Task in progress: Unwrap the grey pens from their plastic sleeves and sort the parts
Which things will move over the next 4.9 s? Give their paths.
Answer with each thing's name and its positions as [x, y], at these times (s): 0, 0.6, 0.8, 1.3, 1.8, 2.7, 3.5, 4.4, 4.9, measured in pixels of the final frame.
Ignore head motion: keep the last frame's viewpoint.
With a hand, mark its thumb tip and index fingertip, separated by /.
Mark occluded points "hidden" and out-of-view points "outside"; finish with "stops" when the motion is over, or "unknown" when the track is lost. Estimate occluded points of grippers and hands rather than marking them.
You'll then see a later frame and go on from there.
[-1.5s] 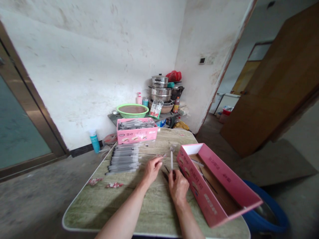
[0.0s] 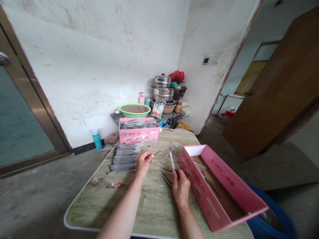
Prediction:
translucent grey pen barrel: [172, 163] [176, 163] [176, 163] [176, 163] [181, 165] [171, 166] [150, 160] [157, 162] [160, 162]
thin pen refill: [154, 154] [153, 155] [152, 155] [161, 170] [161, 181] [161, 187] hidden hidden hidden
left hand: [154, 155]/[154, 155] [152, 155]/[151, 154] [153, 156]/[151, 155] [155, 156]/[156, 159] [166, 178]/[169, 184] [170, 175]/[172, 171] [151, 157]/[152, 155] [158, 158]/[159, 158] [163, 162]/[162, 161]
right hand: [175, 171]/[173, 173] [176, 171]/[175, 176] [176, 171]/[175, 175] [174, 170]/[173, 174] [177, 169]/[177, 172] [170, 171]/[169, 175] [183, 179]/[181, 182] [175, 175]/[176, 174] [172, 169]/[173, 169]

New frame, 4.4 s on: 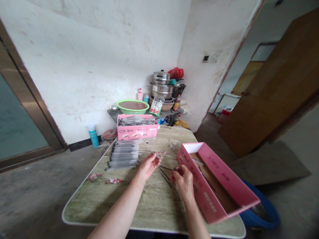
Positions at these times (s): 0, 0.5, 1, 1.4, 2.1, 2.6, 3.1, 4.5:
translucent grey pen barrel: [156, 159] [159, 159] [160, 160] [161, 161] [162, 162] [162, 162] [161, 162] [138, 150]
left hand: [156, 155]/[158, 155] [162, 159]/[161, 158] [162, 160]/[161, 159] [163, 161]/[161, 160] [163, 162]/[161, 160] [163, 162]/[161, 161] [163, 162]/[161, 161] [143, 146]/[142, 148]
right hand: [174, 171]/[174, 170] [171, 165]/[172, 166] [169, 165]/[170, 165] [169, 165]/[170, 164] [170, 165]/[169, 173] [171, 164]/[168, 170] [170, 164]/[168, 169] [171, 165]/[168, 172]

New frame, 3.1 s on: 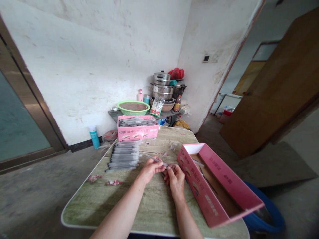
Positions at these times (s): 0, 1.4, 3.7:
translucent grey pen barrel: [161, 163] [138, 151] hidden
left hand: [164, 163]/[161, 162] [143, 147]/[142, 149] [158, 165]/[161, 166]
right hand: [170, 166]/[169, 170] [172, 166]/[168, 173] [205, 176]/[207, 177]

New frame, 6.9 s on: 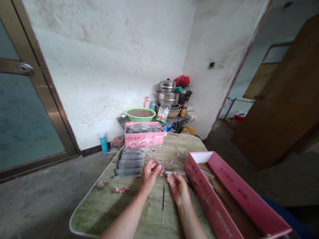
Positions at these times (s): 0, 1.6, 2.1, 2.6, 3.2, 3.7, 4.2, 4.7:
translucent grey pen barrel: [175, 173] [161, 164] [164, 168] [169, 175] [170, 176] stops
left hand: [161, 165]/[159, 165] [162, 165]/[164, 166] [167, 171]/[170, 169] [170, 175]/[175, 172] [170, 176]/[175, 174] [170, 176]/[175, 173] [170, 177]/[175, 178] [171, 177]/[174, 179]
right hand: [174, 173]/[174, 173] [183, 177]/[183, 182] [180, 176]/[180, 177] [180, 176]/[179, 173] [179, 176]/[177, 173] [179, 176]/[177, 173] [177, 176]/[175, 176] [177, 176]/[176, 182]

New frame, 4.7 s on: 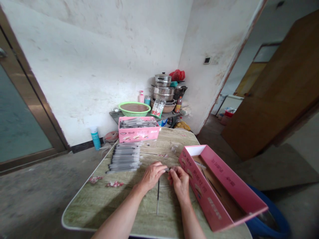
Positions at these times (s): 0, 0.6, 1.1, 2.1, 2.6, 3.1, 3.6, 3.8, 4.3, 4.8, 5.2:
translucent grey pen barrel: [165, 170] [166, 170] [166, 171] [175, 163] [176, 162] [172, 165] [168, 164] [168, 163] stops
left hand: [166, 170]/[169, 171] [166, 170]/[169, 171] [166, 171]/[168, 174] [163, 160]/[164, 159] [162, 158]/[165, 157] [155, 156]/[155, 154] [158, 159]/[159, 158] [157, 158]/[158, 157] [156, 157]/[157, 154] [154, 155]/[151, 154] [155, 156]/[153, 156]
right hand: [172, 169]/[171, 174] [173, 169]/[171, 174] [172, 169]/[172, 177] [185, 168]/[182, 172] [186, 169]/[183, 172] [181, 169]/[178, 173] [179, 170]/[176, 173] stops

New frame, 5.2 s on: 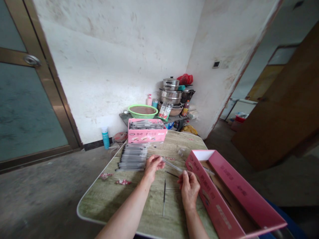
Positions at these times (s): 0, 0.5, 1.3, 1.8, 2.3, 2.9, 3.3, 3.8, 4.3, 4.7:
translucent grey pen barrel: [172, 165] [172, 167] [168, 167] [167, 167] [166, 166] [129, 146] hidden hidden hidden hidden
left hand: [162, 158]/[160, 158] [163, 158]/[160, 159] [160, 157]/[157, 158] [162, 158]/[159, 158] [159, 156]/[156, 155] [133, 144]/[130, 142] [137, 142]/[141, 138] [151, 155]/[155, 150] [169, 173]/[174, 175] [169, 174]/[170, 177]
right hand: [185, 172]/[183, 176] [185, 173]/[184, 183] [179, 174]/[179, 185] [175, 175]/[173, 182] [177, 174]/[177, 183] [178, 174]/[176, 180] [177, 174]/[176, 182] [177, 174]/[175, 182] [179, 173]/[177, 176] [208, 167]/[204, 167]

